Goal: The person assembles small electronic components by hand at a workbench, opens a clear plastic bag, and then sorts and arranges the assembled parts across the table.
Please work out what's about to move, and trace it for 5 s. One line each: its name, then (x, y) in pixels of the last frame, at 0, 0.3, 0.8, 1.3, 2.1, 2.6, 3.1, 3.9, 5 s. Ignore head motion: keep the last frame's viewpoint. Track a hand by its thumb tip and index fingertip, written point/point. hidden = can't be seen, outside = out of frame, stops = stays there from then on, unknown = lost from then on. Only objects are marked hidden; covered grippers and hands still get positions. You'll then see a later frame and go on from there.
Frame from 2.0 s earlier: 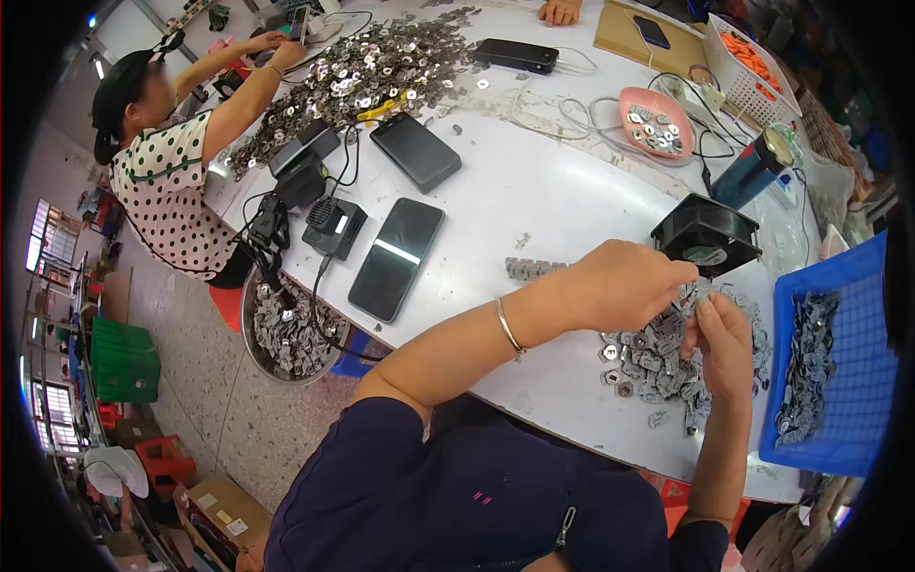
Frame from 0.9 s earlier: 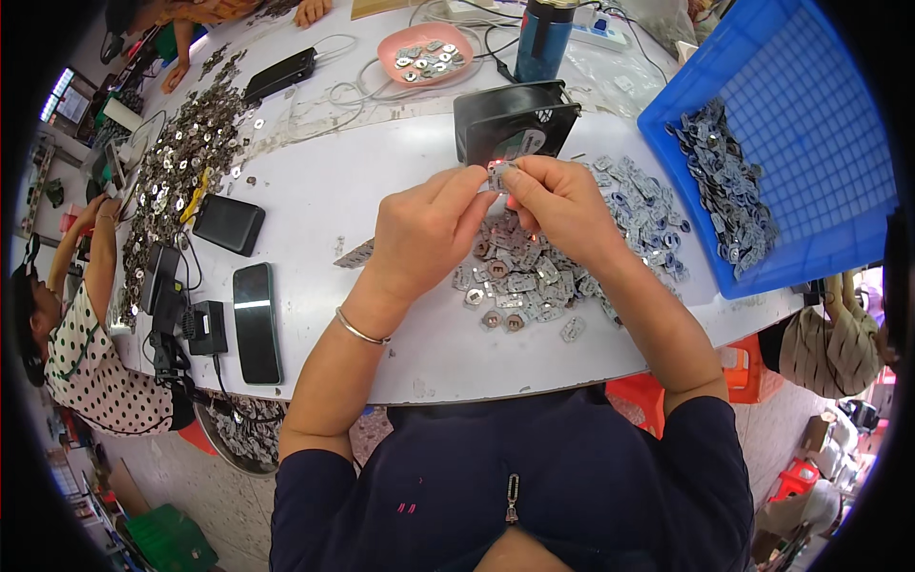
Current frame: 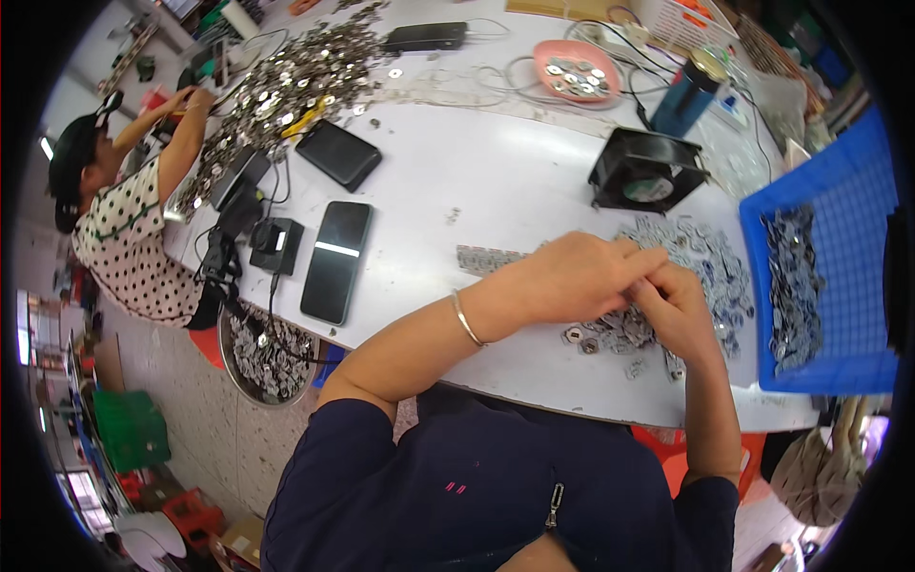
small grey electronic component: hidden (641, 259) (650, 269) (649, 244) (630, 225) (631, 231) hidden hidden hidden
small grey electronic component: hidden hidden hidden hidden hidden hidden (649, 268) (623, 270) (633, 239)
left hand: (620, 299)/(657, 257) (624, 273)/(632, 241) (629, 285)/(610, 281) (620, 242)/(631, 225) (601, 232)/(617, 210) (613, 243)/(620, 227) (609, 291)/(638, 256) (606, 276)/(594, 284) (607, 241)/(628, 224)
right hand: (629, 281)/(626, 288) (649, 262)/(650, 279) (655, 274)/(656, 294) (657, 241)/(649, 263) (638, 224)/(638, 250) (639, 230)/(633, 260) (651, 275)/(645, 273) (634, 275)/(651, 296) (642, 248)/(648, 272)

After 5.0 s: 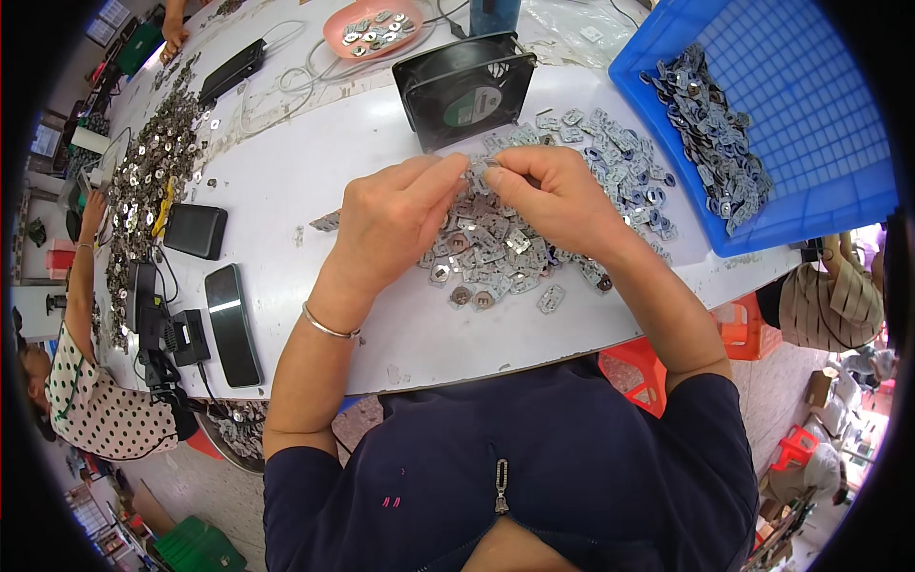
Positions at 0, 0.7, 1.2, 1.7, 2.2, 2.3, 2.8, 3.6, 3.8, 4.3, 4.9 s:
small grey electronic component: hidden hidden hidden (518, 191) (505, 221) (498, 197) (490, 187) (487, 174) (488, 199) hidden hidden
left hand: (453, 186)/(463, 158) (464, 190)/(465, 169) (508, 227)/(518, 173) (505, 218)/(500, 181) (477, 236)/(479, 251) (463, 225)/(474, 235) (461, 195)/(476, 168) (471, 199)/(468, 178) (472, 219)/(478, 192) (491, 248)/(508, 183) (472, 244)/(461, 258)
right hand: (491, 176)/(515, 197) (497, 171)/(508, 200) (519, 211)/(518, 211) (522, 202)/(529, 206) (504, 218)/(525, 238) (501, 199)/(521, 227) (496, 186)/(516, 216) (492, 178)/(502, 207) (499, 203)/(510, 221) (488, 231)/(498, 236) (492, 219)/(518, 233)

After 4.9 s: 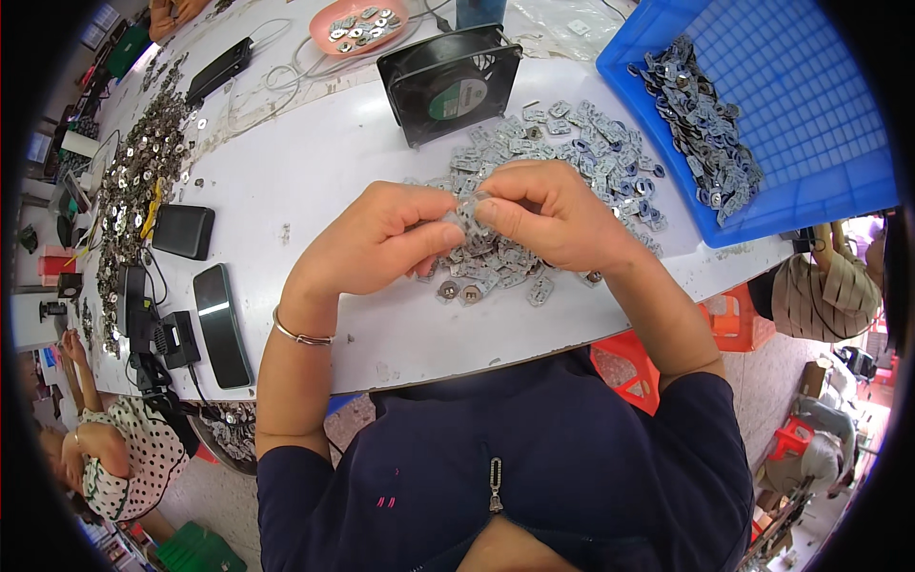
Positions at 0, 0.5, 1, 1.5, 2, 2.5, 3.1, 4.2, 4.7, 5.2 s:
small grey electronic component: (467, 210) (477, 162) (460, 151) (463, 174) hidden hidden hidden hidden hidden hidden
small grey electronic component: hidden hidden hidden hidden hidden (458, 196) (476, 168) (463, 156) hidden hidden
left hand: (458, 237)/(448, 252) (438, 186)/(450, 147) (432, 170)/(438, 141) (448, 188)/(449, 156) (471, 238)/(487, 161) (447, 212)/(444, 220) (439, 186)/(455, 154) (450, 182)/(445, 161) (470, 223)/(478, 154) (468, 234)/(485, 160)
right hand: (478, 212)/(505, 225) (484, 168)/(498, 202) (467, 154)/(481, 182) (475, 180)/(485, 193) (466, 220)/(474, 224) (471, 202)/(493, 208) (478, 175)/(499, 204) (472, 160)/(485, 189) (476, 202)/(478, 207) (465, 217)/(479, 225)

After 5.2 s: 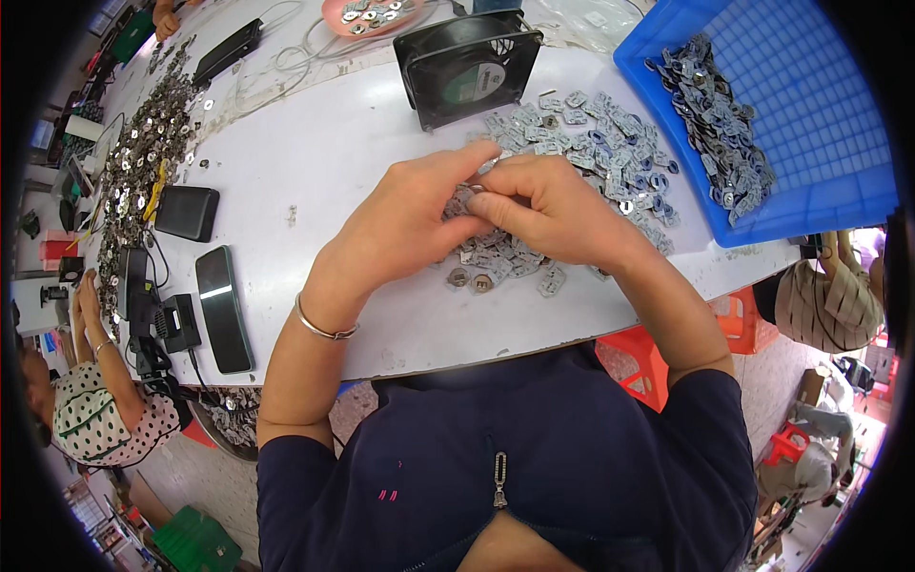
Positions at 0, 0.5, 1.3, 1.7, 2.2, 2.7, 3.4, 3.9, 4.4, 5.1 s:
small grey electronic component: (469, 192) (479, 188) (481, 144) (479, 135) hidden hidden hidden hidden hidden hidden
small grey electronic component: hidden hidden hidden hidden (509, 179) (517, 187) (530, 201) (483, 151) (467, 141) (450, 128)
left hand: (481, 221)/(502, 146) (465, 207)/(454, 225) (451, 160)/(465, 135) (463, 156)/(460, 133) (482, 213)/(494, 154) (511, 222)/(524, 159) (509, 217)/(492, 239) (452, 165)/(465, 132) (439, 152)/(449, 129) (428, 133)/(434, 113)
right hand: (479, 203)/(492, 212) (490, 191)/(520, 205) (490, 154)/(512, 178) (489, 138)/(503, 169) (515, 191)/(517, 196) (503, 201)/(512, 203) (533, 194)/(542, 218) (492, 161)/(524, 186) (480, 146)/(506, 168) (456, 123)/(462, 147)

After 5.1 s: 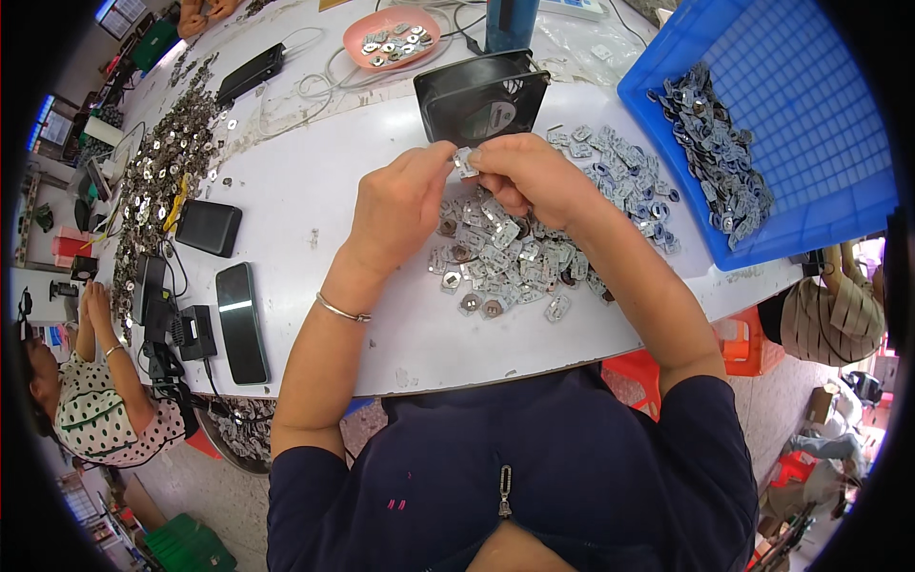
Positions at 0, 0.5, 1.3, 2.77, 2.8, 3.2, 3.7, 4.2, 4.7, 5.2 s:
small grey electronic component: (465, 162) (464, 150) (466, 169) (470, 155) (470, 154) (476, 159) (477, 160) (374, 77) hidden hidden
small grey electronic component: hidden hidden hidden hidden hidden hidden hidden (563, 154) (542, 190) (505, 214)
left hand: (444, 165)/(450, 147) (451, 168)/(446, 150) (443, 175)/(453, 150) (449, 171)/(452, 152) (449, 171)/(452, 151) (454, 176)/(450, 153) (455, 182)/(450, 161) (366, 72)/(365, 75) (357, 117)/(357, 109) (465, 227)/(494, 177)
right hand: (470, 157)/(476, 180) (467, 147)/(486, 171) (472, 168)/(483, 195) (476, 149)/(491, 183) (476, 149)/(491, 183) (483, 158)/(491, 192) (485, 159)/(490, 193) (559, 161)/(540, 168) (544, 194)/(539, 206) (510, 219)/(524, 236)

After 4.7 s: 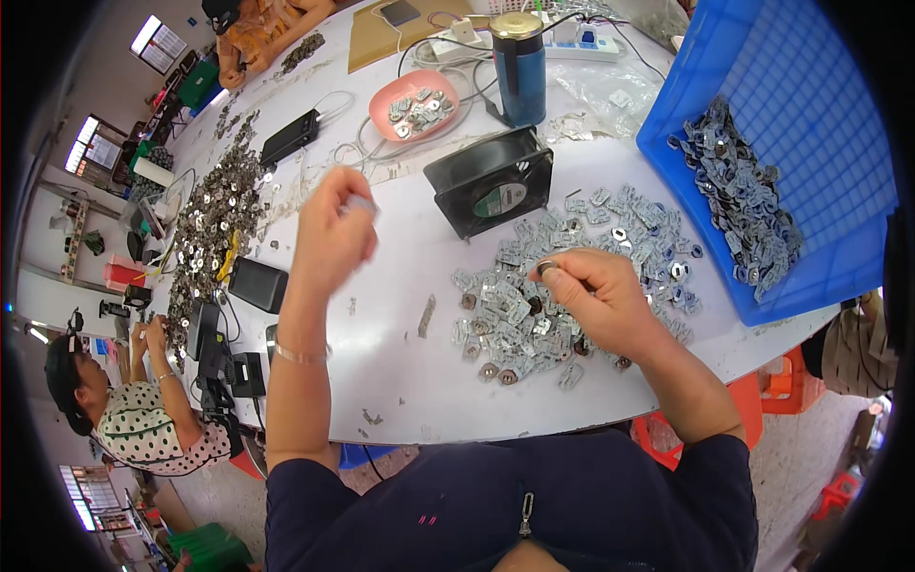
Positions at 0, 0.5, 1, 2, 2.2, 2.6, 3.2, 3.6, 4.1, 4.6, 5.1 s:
small grey electronic component: (548, 267) (513, 292) (513, 287) (479, 303) (485, 305) (497, 260) (485, 251) (482, 245) (470, 235) (496, 260) hidden
left hand: (374, 205)/(374, 196) (476, 305)/(501, 259) (484, 306)/(515, 262) (470, 310)/(460, 334) (466, 312)/(462, 332) (462, 272)/(470, 251) (463, 259)/(466, 240) (469, 262)/(463, 244) (460, 250)/(456, 236) (477, 275)/(474, 256) (481, 295)/(500, 257)
right hand: (548, 273)/(547, 282) (517, 298)/(533, 311) (510, 298)/(528, 322) (481, 301)/(501, 325) (483, 299)/(502, 327) (499, 265)/(519, 289) (489, 253)/(508, 275) (486, 246)/(502, 273) (472, 230)/(480, 248) (500, 261)/(514, 285) (513, 294)/(510, 288)

